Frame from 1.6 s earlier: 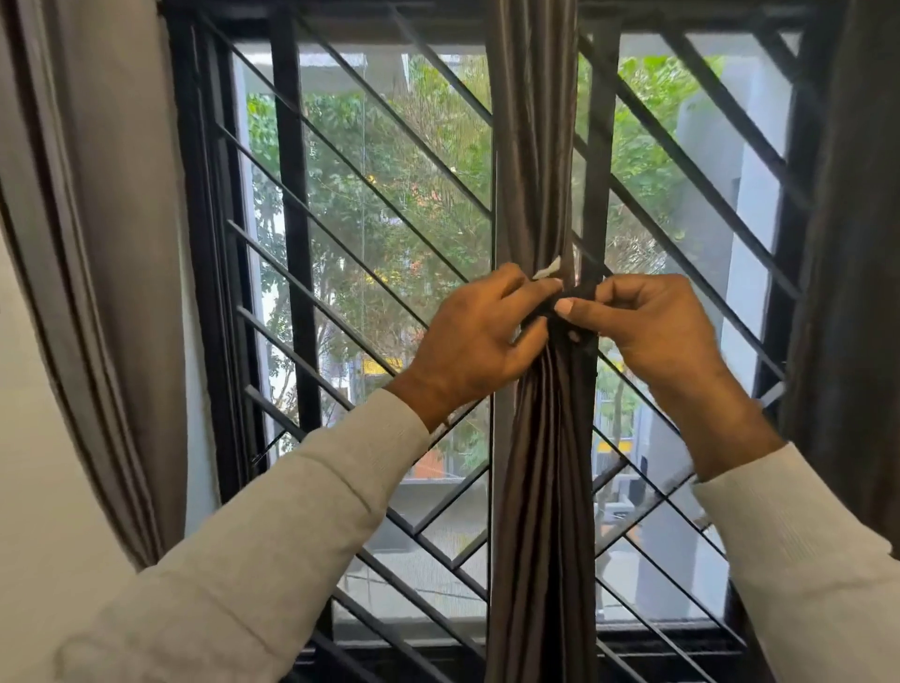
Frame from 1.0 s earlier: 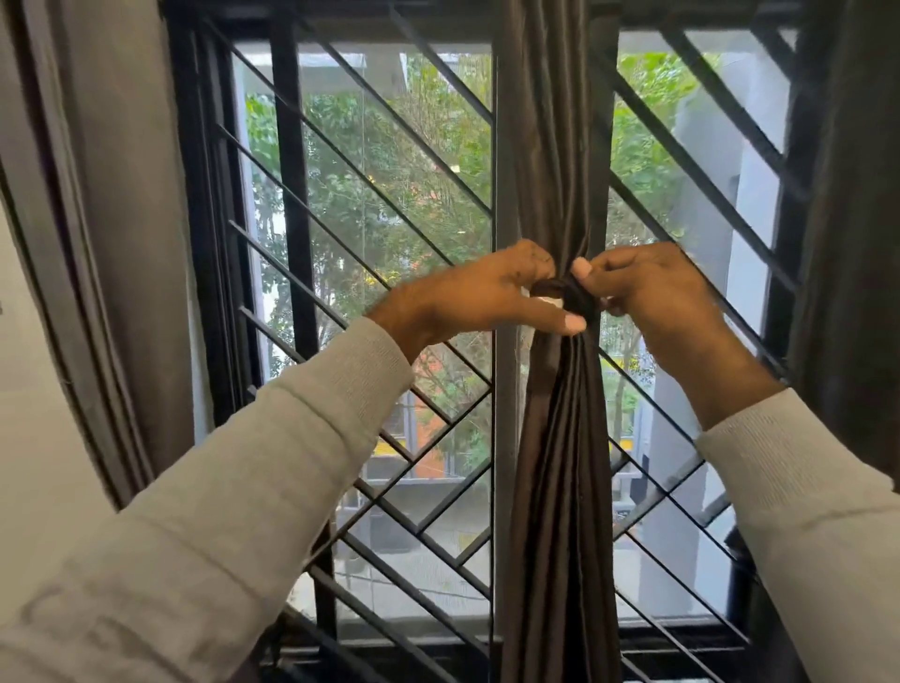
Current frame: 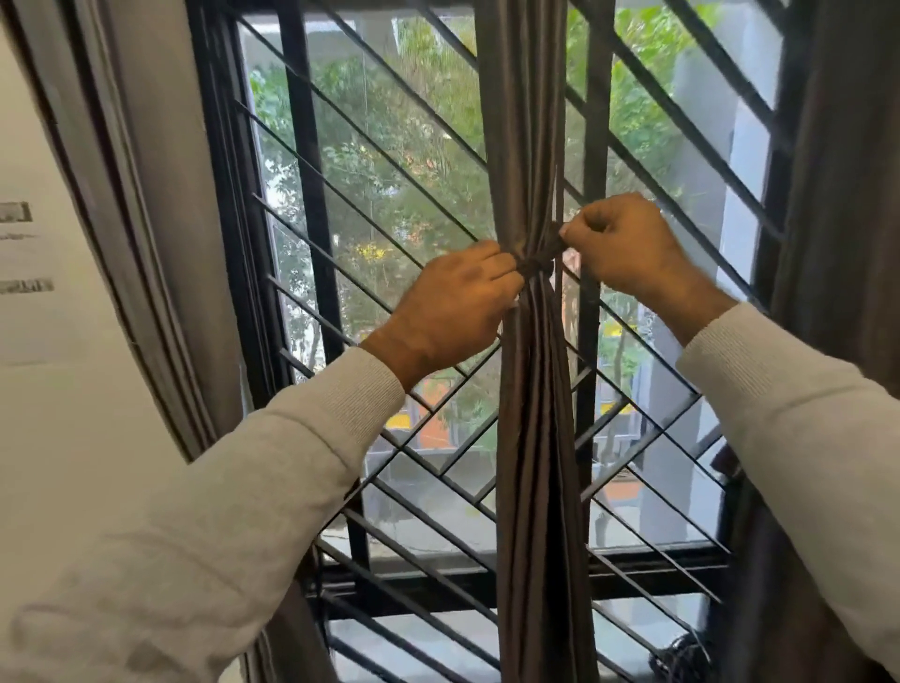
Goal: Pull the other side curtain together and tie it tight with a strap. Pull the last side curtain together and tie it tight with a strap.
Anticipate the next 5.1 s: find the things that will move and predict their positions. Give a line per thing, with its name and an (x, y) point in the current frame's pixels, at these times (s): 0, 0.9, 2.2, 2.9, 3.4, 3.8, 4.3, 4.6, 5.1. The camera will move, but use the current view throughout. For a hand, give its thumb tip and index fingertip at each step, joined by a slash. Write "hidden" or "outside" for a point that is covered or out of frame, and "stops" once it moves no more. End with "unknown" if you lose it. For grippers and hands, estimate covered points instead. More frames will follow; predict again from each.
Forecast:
dark brown curtain: (532, 317) (521, 325) outside stops
dark brown curtain: (844, 268) (844, 268) outside (805, 4) outside (797, 4) outside (769, 12) outside
left hand: (498, 292)/(499, 297) (576, 283)/(549, 278) outside outside outside outside outside outside outside
right hand: (569, 225)/(575, 251) (655, 280)/(676, 295) outside outside outside outside outside outside outside

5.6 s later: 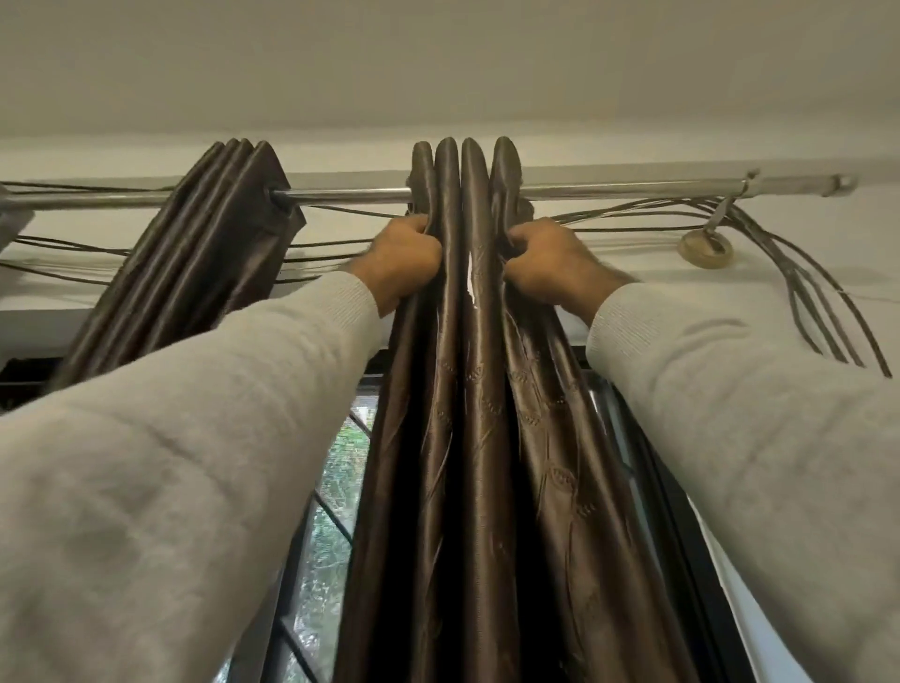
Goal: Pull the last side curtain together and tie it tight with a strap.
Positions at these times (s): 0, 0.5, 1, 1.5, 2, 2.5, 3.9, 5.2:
dark brown curtain: (485, 408) (536, 416) (547, 430) (559, 472) outside outside outside hidden
left hand: (437, 258)/(461, 242) (450, 249)/(431, 246) (452, 270)/(448, 241) (458, 330)/(461, 315) (467, 552)/(478, 549) outside unknown
right hand: (505, 271)/(503, 262) (545, 216)/(557, 197) (511, 253)/(535, 222) (547, 301)/(546, 277) (587, 532)/(572, 507) outside unknown

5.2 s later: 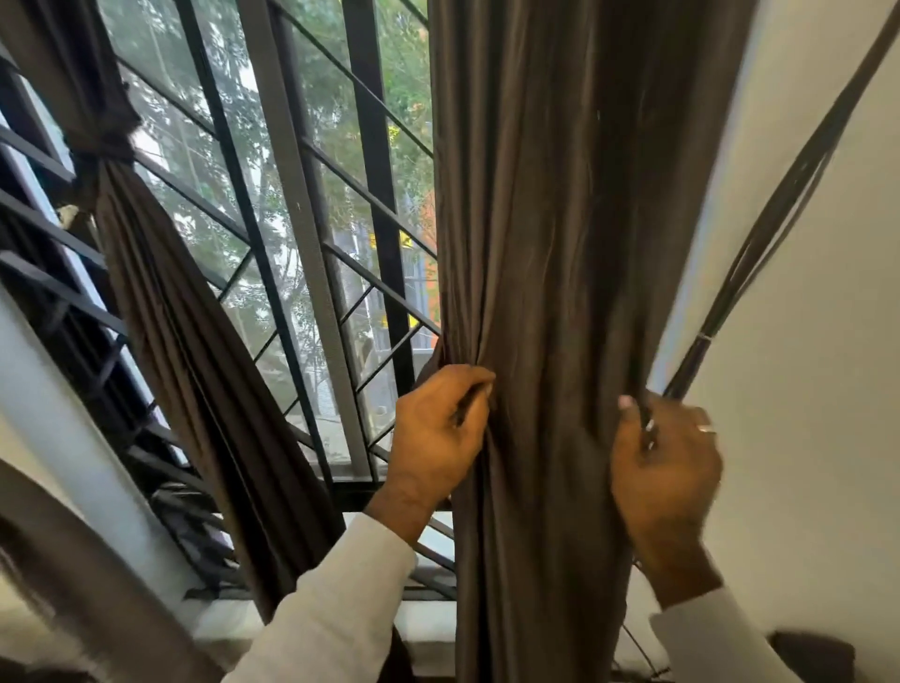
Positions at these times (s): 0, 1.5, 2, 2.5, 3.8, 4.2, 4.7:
dark brown curtain: (555, 324) (520, 318) (526, 330) (513, 324) (497, 312) (493, 312) (488, 308)
left hand: (481, 389)/(487, 375) (513, 383)/(509, 373) (520, 385)/(498, 397) (507, 368)/(490, 372) (501, 364)/(495, 357) (484, 361)/(472, 354) (490, 374)/(488, 356)
right hand: (638, 403)/(646, 398) (553, 420)/(544, 398) (546, 417)/(566, 393) (543, 410)/(549, 407) (534, 395)/(533, 368) (531, 405)/(539, 400) (530, 399)/(532, 376)

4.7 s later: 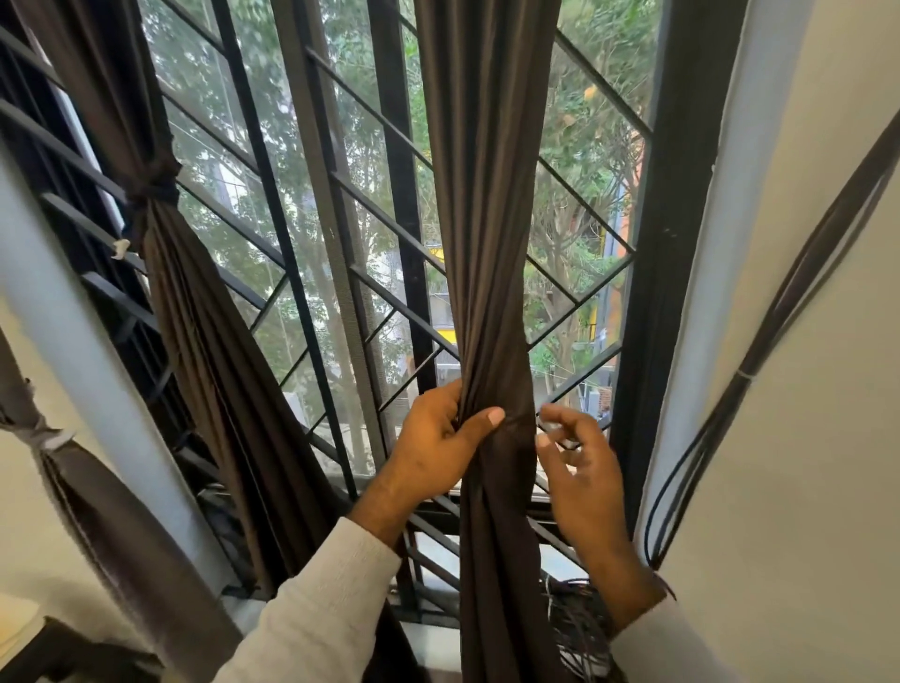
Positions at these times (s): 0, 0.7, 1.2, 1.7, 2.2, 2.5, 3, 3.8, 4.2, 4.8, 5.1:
dark brown curtain: (495, 338) (502, 351) (505, 343) (501, 342) (517, 342) (532, 341) (529, 344) (526, 347) (532, 359) (527, 359) (506, 346)
brown fabric strap: hidden (553, 427) (524, 395) (520, 400) (533, 427) (531, 401) (549, 419) (516, 465) (527, 463) (536, 469) (540, 418)
left hand: (493, 406)/(494, 386) (513, 407)/(503, 392) (496, 407)/(493, 405) (490, 399)/(458, 388) (508, 413)/(512, 394) (497, 413)/(515, 401) (503, 414)/(499, 414) (501, 448)/(513, 424) (507, 453)/(518, 443) (506, 470)/(508, 465) (508, 413)/(516, 402)
right hand: (536, 434)/(537, 410) (512, 488)/(503, 455) (560, 388)/(564, 359) (536, 389)/(549, 367) (538, 410)/(530, 397) (518, 408)/(539, 380) (533, 424)/(535, 398) (536, 471)/(528, 448) (544, 461)/(539, 440) (542, 468)/(536, 453) (555, 458)/(542, 439)

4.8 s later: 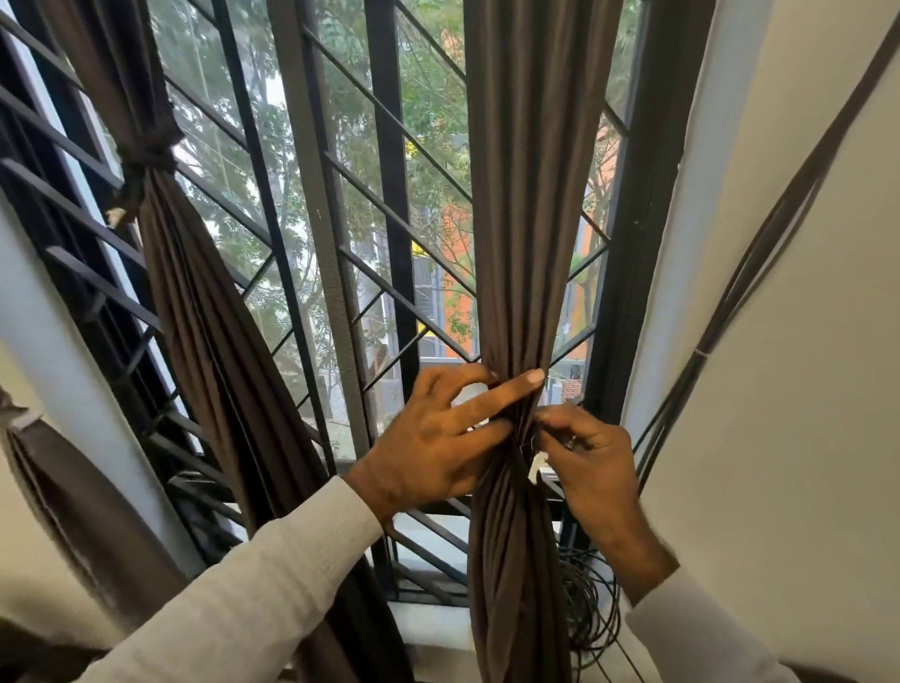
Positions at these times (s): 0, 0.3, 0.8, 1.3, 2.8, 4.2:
dark brown curtain: (520, 331) (501, 319) (501, 292) (506, 290) (524, 302) (538, 311)
brown fabric strap: (527, 430) (532, 383) (529, 346) (523, 352) (538, 352) (527, 352)
left hand: (503, 429)/(503, 427) (504, 379)/(511, 369) (500, 350)/(513, 342) (500, 352)/(497, 351) (526, 361)/(526, 356) (499, 372)/(499, 371)
right hand: (531, 431)/(527, 416) (543, 421)/(533, 402) (534, 364)/(538, 372) (537, 349)/(536, 360) (549, 334)/(549, 335) (550, 319)/(546, 331)

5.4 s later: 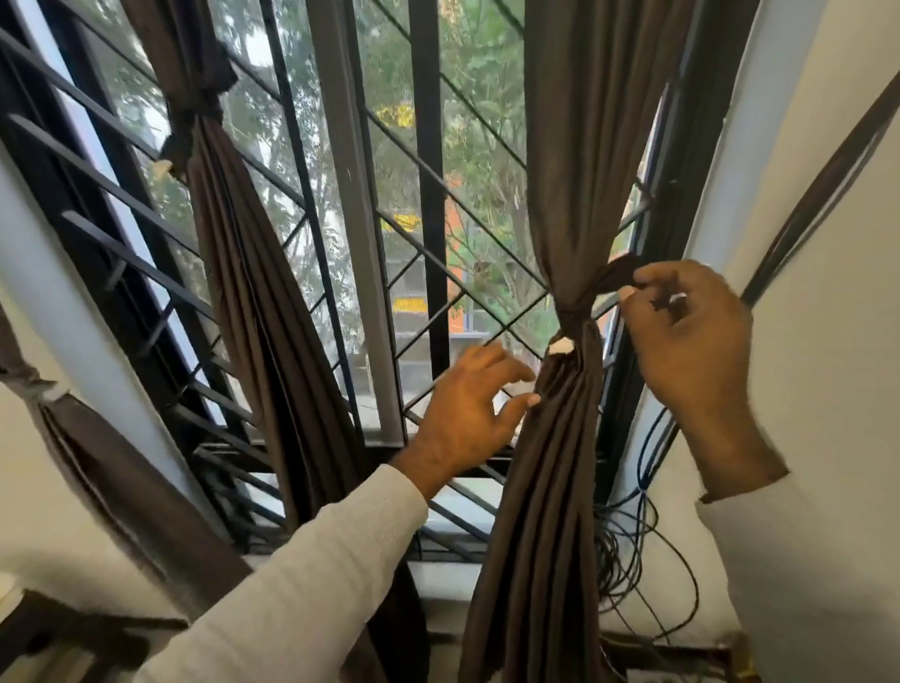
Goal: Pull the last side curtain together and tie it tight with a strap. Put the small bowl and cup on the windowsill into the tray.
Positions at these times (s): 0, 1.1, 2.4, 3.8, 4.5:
small white bowl: hidden hidden (462, 589) outside outside
left hand: (531, 390)/(527, 378) (447, 540)/(443, 533) (422, 596)/(425, 600) outside outside
right hand: (638, 285)/(639, 275) (479, 543)/(481, 535) (463, 622)/(464, 623) outside outside

